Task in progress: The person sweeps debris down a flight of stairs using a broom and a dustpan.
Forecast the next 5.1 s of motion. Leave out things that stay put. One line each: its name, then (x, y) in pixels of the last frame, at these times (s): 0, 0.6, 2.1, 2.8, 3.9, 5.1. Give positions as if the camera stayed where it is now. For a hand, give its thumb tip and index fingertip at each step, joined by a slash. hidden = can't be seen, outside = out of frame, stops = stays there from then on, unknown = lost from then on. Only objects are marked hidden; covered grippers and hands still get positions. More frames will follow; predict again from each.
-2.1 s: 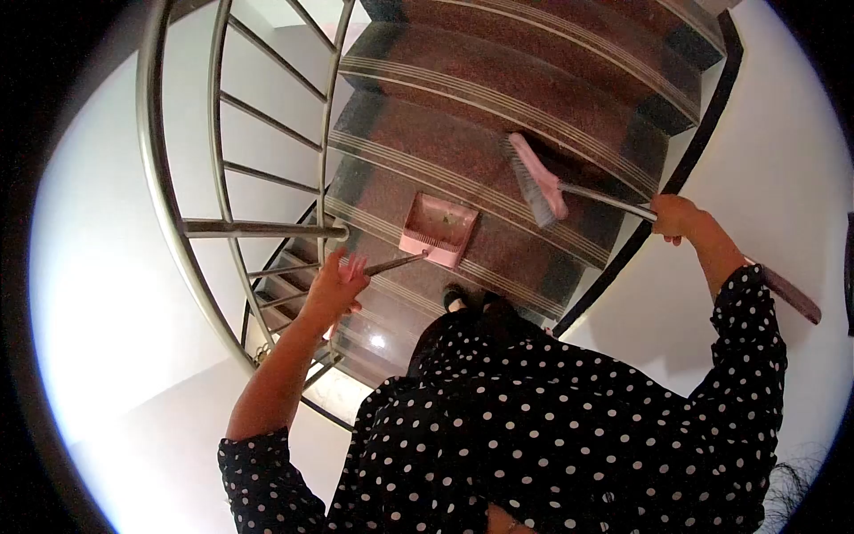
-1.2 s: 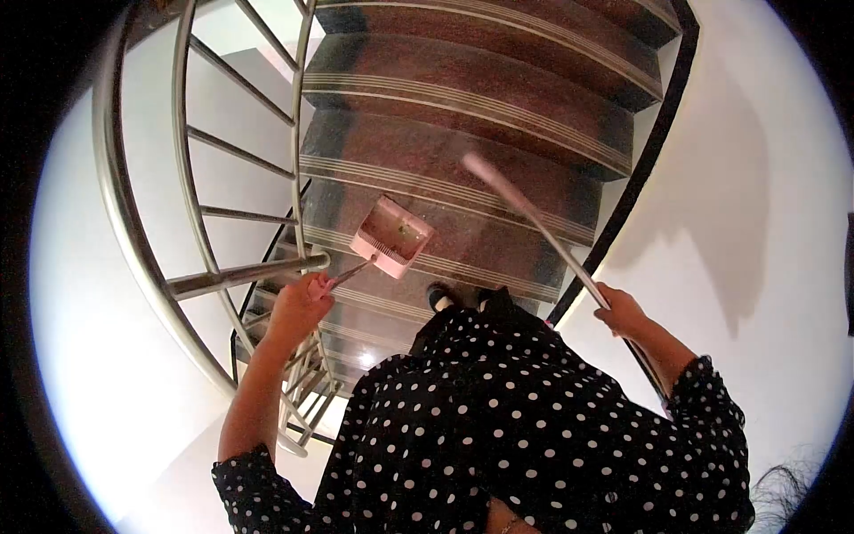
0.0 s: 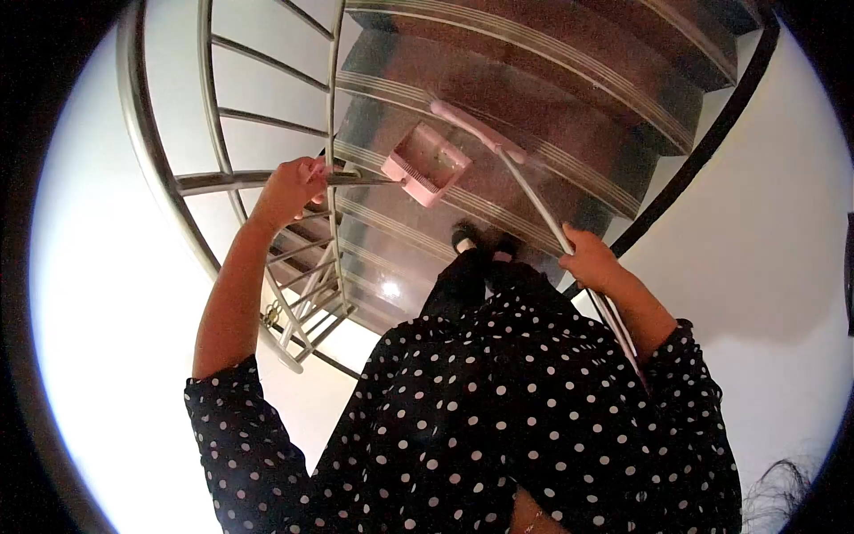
pink broom with metal handle: (531, 195) (568, 240) (519, 286) (507, 280) (472, 270) (393, 208)
pink long-handled dustpan: (424, 166) (447, 181) (376, 255) (387, 297) (415, 279) (340, 256)
left hand: (323, 181)/(322, 177) (328, 179)/(319, 172) (295, 268)/(294, 252) (282, 337)/(282, 324) (331, 313)/(328, 307) (301, 283)/(300, 281)
right hand: (565, 261)/(566, 231) (589, 333)/(601, 300) (516, 320)/(518, 320) (511, 314)/(517, 308) (496, 312)/(496, 294) (422, 242)/(423, 230)

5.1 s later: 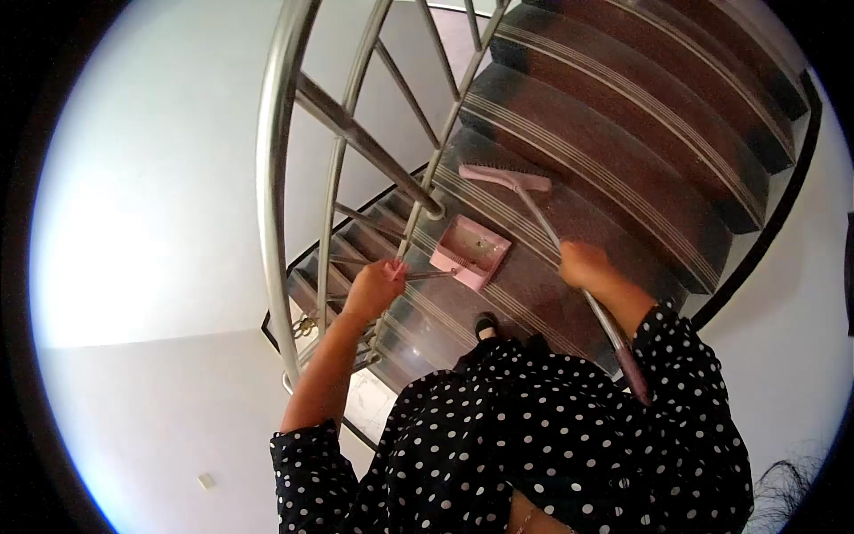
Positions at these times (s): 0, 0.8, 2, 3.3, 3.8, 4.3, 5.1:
pink broom with metal handle: (542, 220) (509, 181) (572, 230) (560, 314) (555, 327) (607, 346) (572, 393)
pink long-handled dustpan: (468, 255) (461, 237) (464, 260) (493, 283) (498, 291) (495, 291) (499, 319)
left hand: (403, 274)/(397, 274) (405, 282)/(400, 273) (404, 304)/(401, 295) (422, 288)/(415, 283) (423, 283)/(418, 277) (429, 282)/(420, 280) (416, 294)/(412, 291)
right hand: (568, 266)/(568, 254) (555, 209)/(550, 192) (625, 269)/(613, 243) (585, 361)/(586, 331) (573, 372)/(574, 346) (613, 395)/(624, 366) (569, 446)/(582, 425)

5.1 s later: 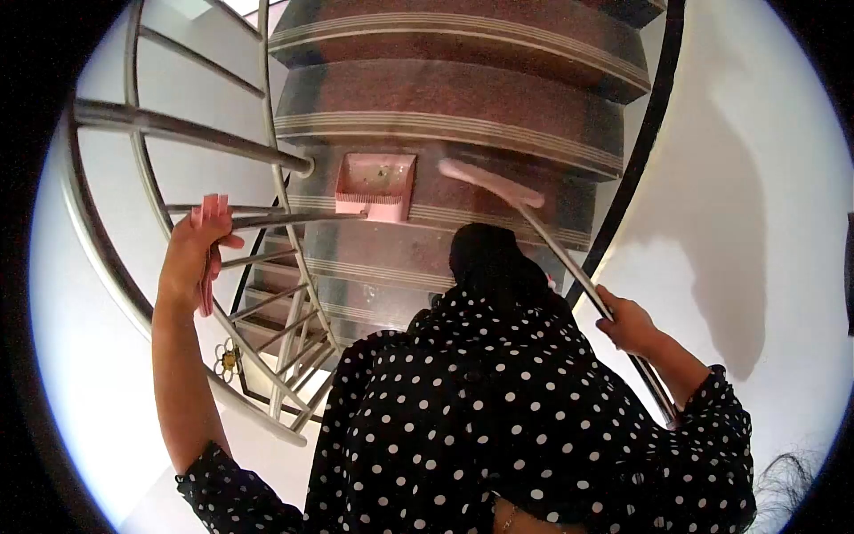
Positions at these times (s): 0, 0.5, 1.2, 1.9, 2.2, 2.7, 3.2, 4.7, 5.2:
pink broom with metal handle: (560, 254) (606, 318) (602, 309) (548, 291) (588, 278) (522, 269) (474, 275) (395, 233) (346, 232)
pink long-handled dustpan: (374, 190) (340, 255) (306, 293) (362, 319) (387, 351) (384, 324) (374, 314) (337, 301) (322, 292)
left hand: (227, 217)/(228, 220) (225, 274)/(226, 271) (224, 306)/(223, 299) (235, 435)/(232, 415) (286, 436)/(282, 424) (316, 389)/(307, 381) (319, 369)/(312, 360) (300, 352)/(295, 343) (296, 338)/(292, 330)
right hand: (603, 326)/(601, 288) (606, 353)/(611, 358) (615, 332)/(621, 336) (556, 316)/(562, 314) (599, 311)/(603, 307) (540, 304)/(536, 278) (511, 303)/(505, 292) (455, 252)/(436, 231) (390, 268)/(378, 239)

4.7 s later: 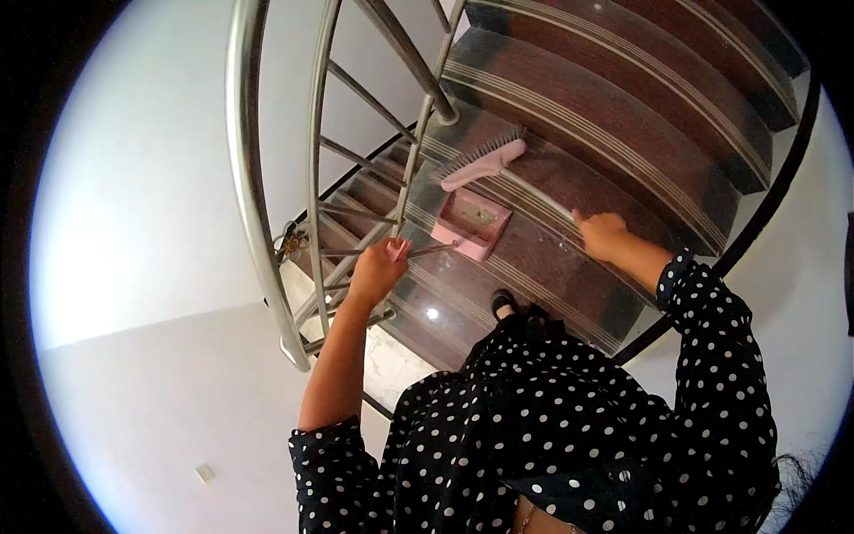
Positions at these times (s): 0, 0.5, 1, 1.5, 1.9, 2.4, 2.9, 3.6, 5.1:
pink broom with metal handle: (544, 198) (493, 177) (474, 173) (509, 207) (505, 173) (533, 179) (574, 211) (612, 235) (614, 266)
pink long-handled dustpan: (470, 227) (458, 212) (452, 211) (454, 222) (456, 223) (464, 219) (477, 212) (504, 226) (529, 245)
left hand: (405, 258)/(400, 248) (406, 243)/(402, 235) (400, 245)/(395, 243) (394, 258)/(391, 250) (396, 257)/(393, 249) (399, 255)/(398, 243) (414, 245)/(408, 241) (412, 272)/(408, 257) (437, 261)/(434, 250)
right hand: (591, 239)/(580, 213) (520, 228)/(520, 198) (488, 212)/(493, 197) (545, 243)/(537, 216) (540, 214)/(536, 192) (582, 218)/(570, 192) (608, 255)/(605, 228) (633, 292)/(631, 259) (628, 308)/(628, 277)

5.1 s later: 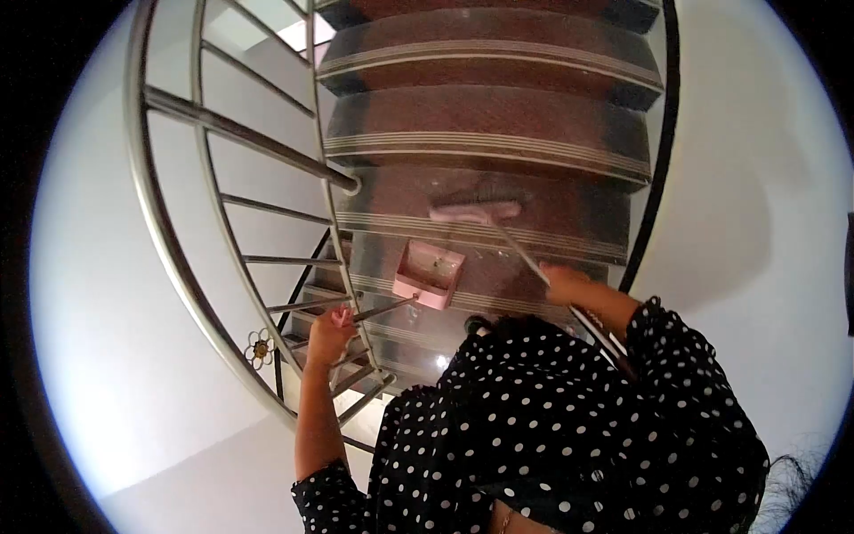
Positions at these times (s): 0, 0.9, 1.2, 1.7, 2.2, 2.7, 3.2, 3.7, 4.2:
pink broom with metal handle: (523, 255) (511, 282) (550, 278) (508, 313) (540, 361) (581, 399) (579, 402) (568, 373) (571, 372)
pink long-handled dustpan: (427, 276) (413, 286) (403, 296) (406, 302) (410, 340) (405, 371) (404, 389) (406, 377) (403, 378)
left hand: (351, 324)/(347, 316) (350, 322)/(346, 316) (349, 321)/(344, 316) (347, 329)/(344, 327) (333, 362)/(331, 355) (313, 435)/(310, 422) (335, 442)/(334, 430) (338, 423)/(336, 412) (348, 414)/(347, 404)
right hand: (554, 287)/(545, 258) (556, 328)/(548, 291) (582, 321)/(580, 286) (565, 363)/(554, 328) (560, 414)/(566, 384) (584, 421)/(587, 421) (584, 422)/(587, 427) (572, 383)/(575, 391) (575, 381)/(578, 390)

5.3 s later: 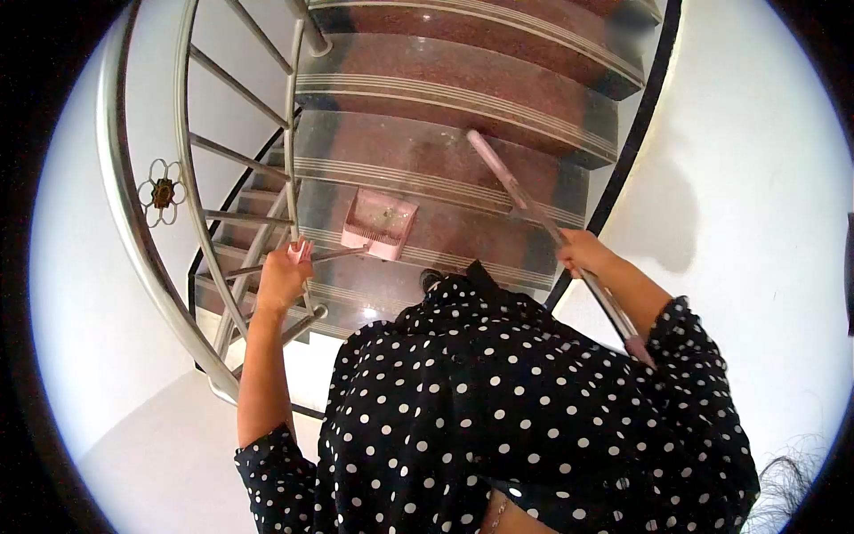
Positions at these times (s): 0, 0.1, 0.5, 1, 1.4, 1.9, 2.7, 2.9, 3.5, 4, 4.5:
pink broom with metal handle: (550, 228) (569, 226) (528, 219) (501, 200) (475, 196) (479, 206) (422, 163) (396, 155) (352, 129) (354, 118) (368, 105)
pink long-handled dustpan: (378, 226) (381, 228) (389, 230) (389, 230) (382, 233) (394, 231) (368, 233) (361, 226) (338, 198) (335, 200) (348, 191)
left hand: (308, 266)/(306, 261) (308, 266)/(306, 259) (315, 276)/(309, 266) (322, 279)/(315, 274) (321, 286)/(316, 280) (327, 305)/(320, 298) (319, 277)/(314, 280) (319, 280)/(312, 278) (313, 274)/(307, 262) (322, 292)/(314, 281) (323, 285)/(316, 273)
right hand: (559, 256)/(559, 249) (577, 258)/(576, 250) (535, 245)/(530, 232) (526, 234)/(515, 206) (497, 228)/(488, 201) (513, 238)/(498, 208) (477, 188)/(457, 165) (456, 176)/(433, 158) (410, 124)/(382, 120) (401, 110)/(385, 104) (398, 95)/(391, 92)

